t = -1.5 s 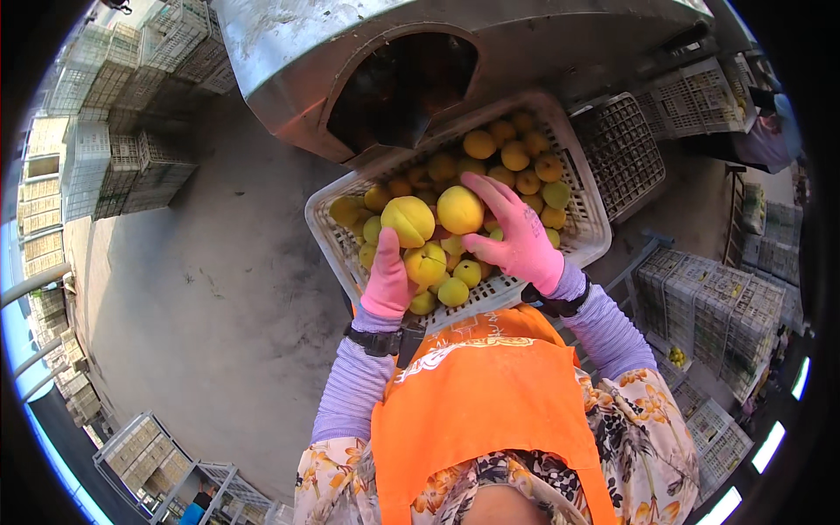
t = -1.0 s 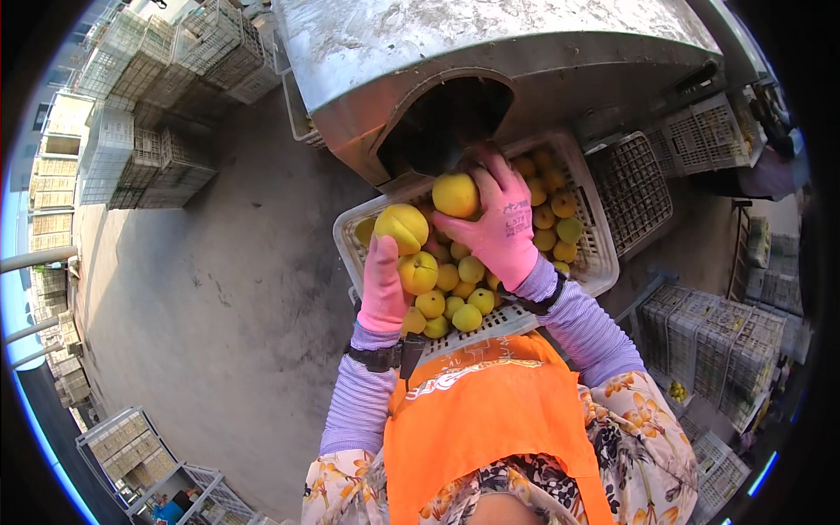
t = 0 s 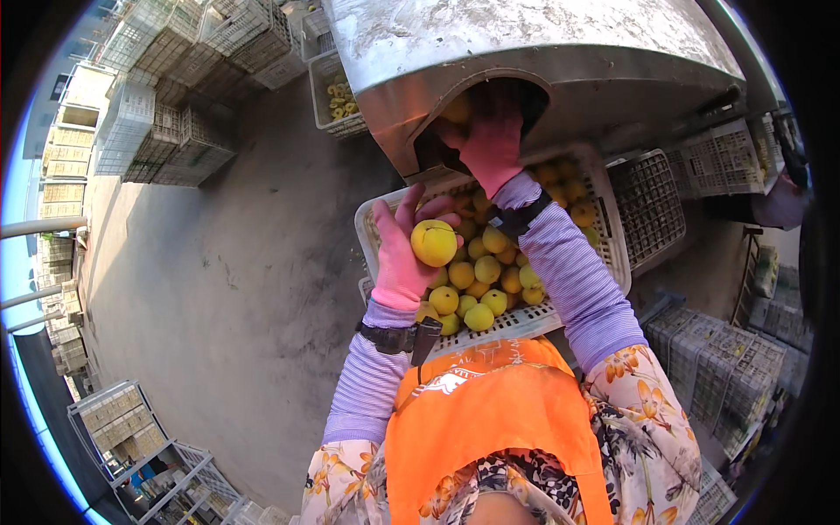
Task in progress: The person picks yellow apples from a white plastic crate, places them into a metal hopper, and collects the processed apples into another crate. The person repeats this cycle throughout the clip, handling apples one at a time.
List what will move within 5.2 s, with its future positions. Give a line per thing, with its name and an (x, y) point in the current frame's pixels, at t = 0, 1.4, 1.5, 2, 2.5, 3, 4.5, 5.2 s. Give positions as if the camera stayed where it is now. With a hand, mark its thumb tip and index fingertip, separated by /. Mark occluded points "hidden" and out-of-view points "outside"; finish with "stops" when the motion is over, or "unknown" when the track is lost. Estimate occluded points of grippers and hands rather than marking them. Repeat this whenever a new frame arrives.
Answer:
yellow-green apple: hidden hidden (517, 270) (487, 253) (454, 118) hidden hidden hidden
yellow apple: hidden hidden (474, 232) (447, 230) (432, 224) (449, 193) hidden hidden
yellow apple: hidden hidden hidden (453, 282) (432, 275) (442, 251) hidden hidden
left hand: (373, 199)/(421, 188) (497, 253)/(491, 223) (481, 245)/(470, 218) (436, 243)/(441, 217) (413, 231)/(427, 212) (403, 212)/(430, 176) (493, 230)/(472, 203) (482, 216)/(467, 194)
right hand: (436, 128)/(467, 87) (519, 290)/(533, 268) (513, 288)/(523, 263) (487, 282)/(495, 220) (438, 137)/(468, 100) (443, 224)/(461, 163) (481, 141)/(487, 115) (499, 220)/(505, 195)

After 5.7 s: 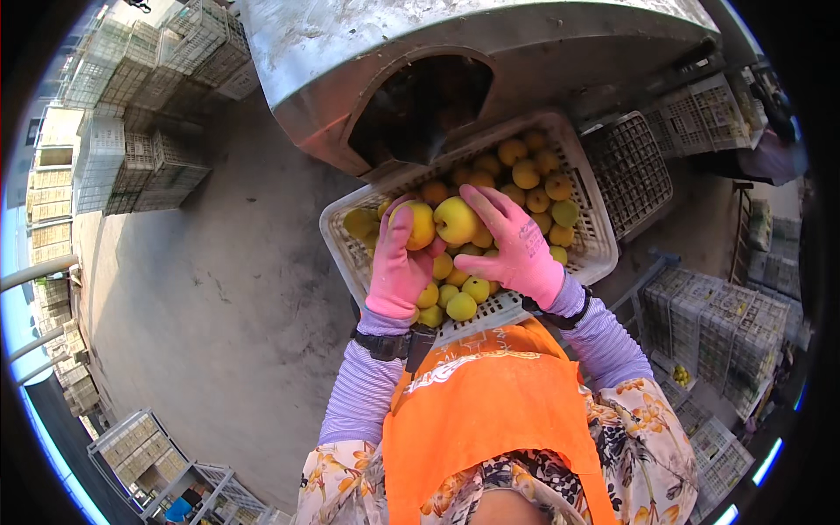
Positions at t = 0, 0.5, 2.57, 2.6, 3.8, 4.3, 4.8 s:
yellow apple: (455, 219) (408, 120) hidden hidden hidden hidden hidden
yellow apple: (413, 224) (392, 225) hidden hidden hidden hidden hidden
yellow apple: hidden hidden (443, 183) (437, 166) hidden hidden hidden
yellow apple: hidden hidden (407, 233) (398, 227) (405, 107) hidden hidden
yellow apple: hidden hidden hidden hidden hidden (439, 261) (441, 240)
yellow apple: hidden hidden hidden hidden hidden (402, 245) (422, 288)
left hand: (398, 215)/(410, 198) (358, 217)/(385, 199) (427, 225)/(400, 187) (425, 225)/(394, 188) (372, 245)/(352, 221) (404, 253)/(400, 234) (409, 244)/(421, 217)
right hand: (463, 251)/(464, 190) (397, 136)/(422, 99) (430, 216)/(446, 154) (424, 195)/(442, 137) (388, 127)/(415, 84) (439, 272)/(440, 251) (443, 273)/(451, 207)

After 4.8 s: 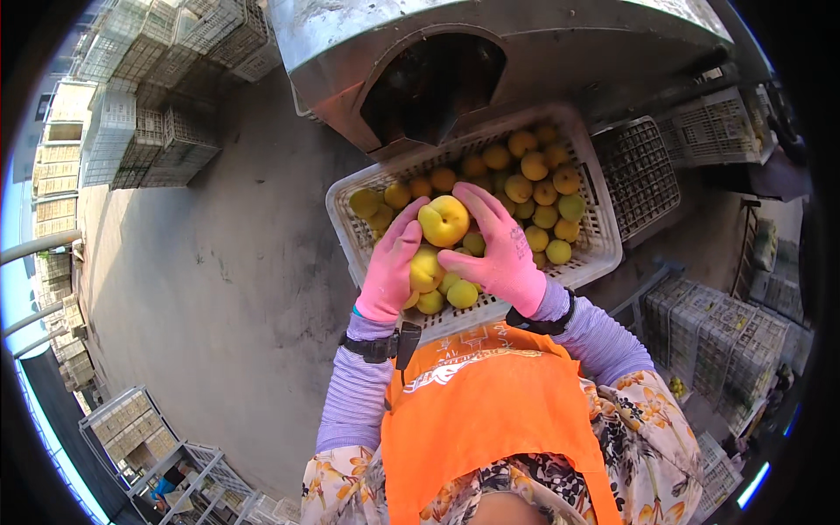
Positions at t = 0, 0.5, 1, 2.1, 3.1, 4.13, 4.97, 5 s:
yellow apple: (423, 269) (400, 201) (421, 133) hidden hidden hidden hidden hidden
yellow apple: hidden hidden hidden (417, 211) (409, 180) hidden hidden hidden
yellow apple: hidden hidden hidden hidden hidden (460, 262) (447, 226) (448, 221)
left hand: (411, 223)/(425, 199) (436, 212)/(402, 176) (393, 208)/(392, 184) (394, 208)/(430, 199) (408, 190)/(399, 159) (425, 270)/(425, 266) (418, 219)/(431, 198) (419, 213)/(432, 192)
right hand: (444, 254)/(455, 189) (401, 96)/(422, 60) (404, 157)/(435, 104) (450, 269)/(423, 234) (405, 204)/(431, 129) (485, 290)/(470, 274) (453, 264)/(450, 189) (452, 260)/(454, 183)

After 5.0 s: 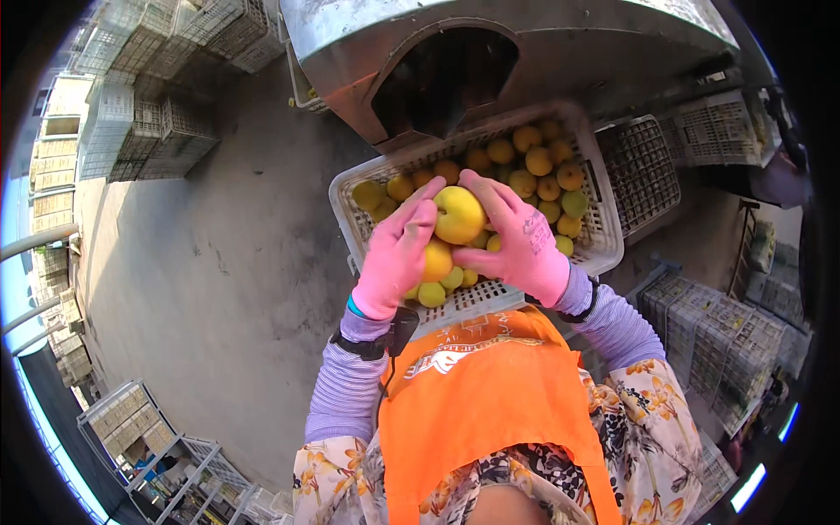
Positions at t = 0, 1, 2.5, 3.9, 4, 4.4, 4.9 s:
yellow apple: (433, 260) (440, 174) hidden hidden hidden hidden hidden
yellow-green apple: hidden hidden (481, 206) (428, 105) (442, 84) hidden hidden
golden yellow apple: hidden hidden (443, 249) (410, 205) (421, 211) (301, 357) (330, 247)
left hand: (427, 206)/(440, 185) (406, 173)/(416, 145) (455, 248)/(460, 224) (424, 190)/(411, 158) (404, 199)/(409, 174) (286, 345)/(290, 340) (307, 255)/(305, 238)
right hand: (460, 254)/(463, 176) (428, 207)/(446, 147) (486, 226)/(479, 184) (418, 121)/(443, 74) (420, 99)/(444, 56) (476, 131)/(467, 100) (357, 277)/(330, 209)

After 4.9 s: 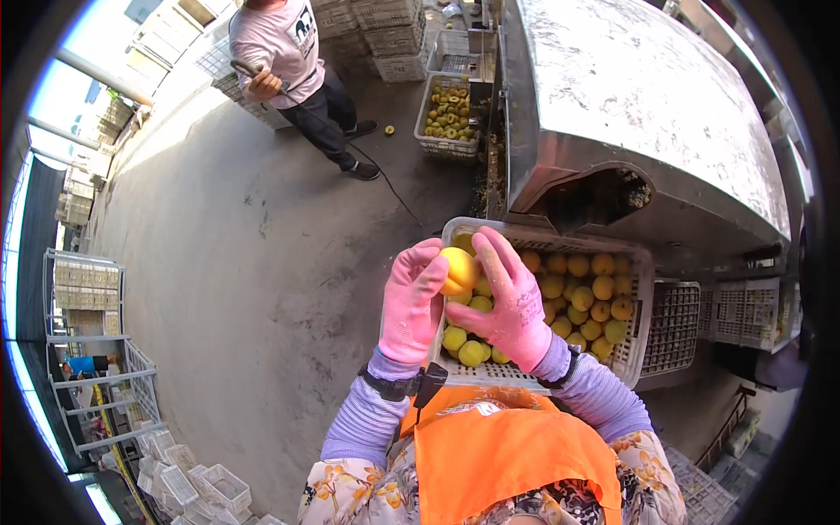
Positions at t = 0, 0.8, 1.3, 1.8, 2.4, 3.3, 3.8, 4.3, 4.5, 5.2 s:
golden yellow apple: hidden hidden hidden (525, 279) (539, 297) hidden hidden hidden hidden hidden
pale yellow apple: hidden (465, 249) (485, 253) (496, 272) (505, 280) (517, 263) (571, 271) hidden hidden hidden
yellow apple: hidden hidden hidden hidden (508, 319) (500, 308) (508, 285) (514, 266) (523, 269) hidden
left hand: (435, 266)/(433, 252) (472, 281)/(456, 266) (495, 260)/(464, 242) (497, 274)/(480, 263) (488, 293)/(512, 263) (511, 276)/(516, 237) (557, 282)/(559, 241) (526, 277)/(517, 247) (519, 255)/(524, 242) (494, 309)/(487, 273)
right hand: (459, 306)/(479, 242) (542, 170)/(575, 158) (531, 279)/(543, 266) (520, 290)/(532, 272) (530, 331)/(557, 272) (557, 186)/(590, 165) (536, 290)/(580, 246) (549, 177)/(582, 164) (527, 276)/(560, 230) (549, 234)/(562, 222)

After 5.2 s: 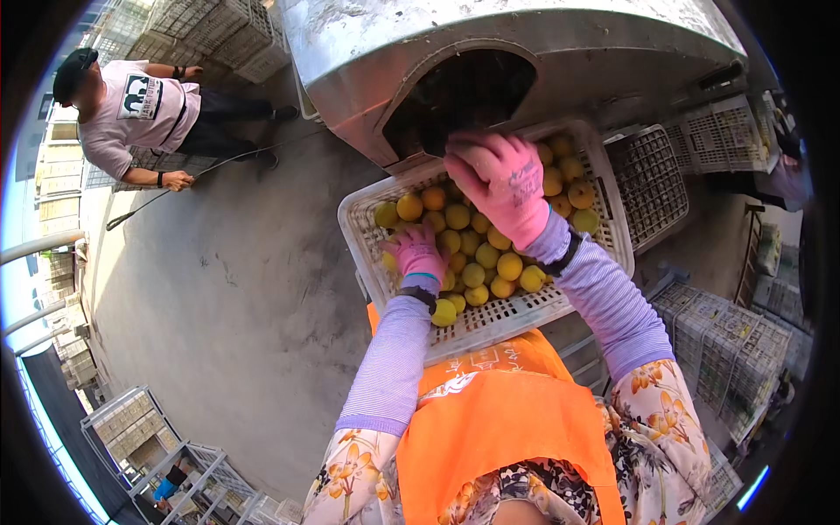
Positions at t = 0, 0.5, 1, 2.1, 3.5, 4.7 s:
yellow-green apple: hidden (456, 217) (482, 234) (447, 122) hidden hidden
yellow apple: hidden hidden (424, 237) (405, 230) hidden hidden
yellow apple: hidden hidden (444, 277) (422, 272) (452, 140) hidden
left hand: (449, 253)/(425, 220) (445, 276)/(436, 241) (393, 251)/(436, 208) (369, 242)/(420, 202) (376, 218)/(405, 197) (466, 256)/(455, 223)
right hand: (447, 164)/(456, 142) (463, 227)/(463, 204) (471, 277)/(481, 187) (433, 139)/(469, 91) (437, 166)/(468, 121) (519, 265)/(503, 213)

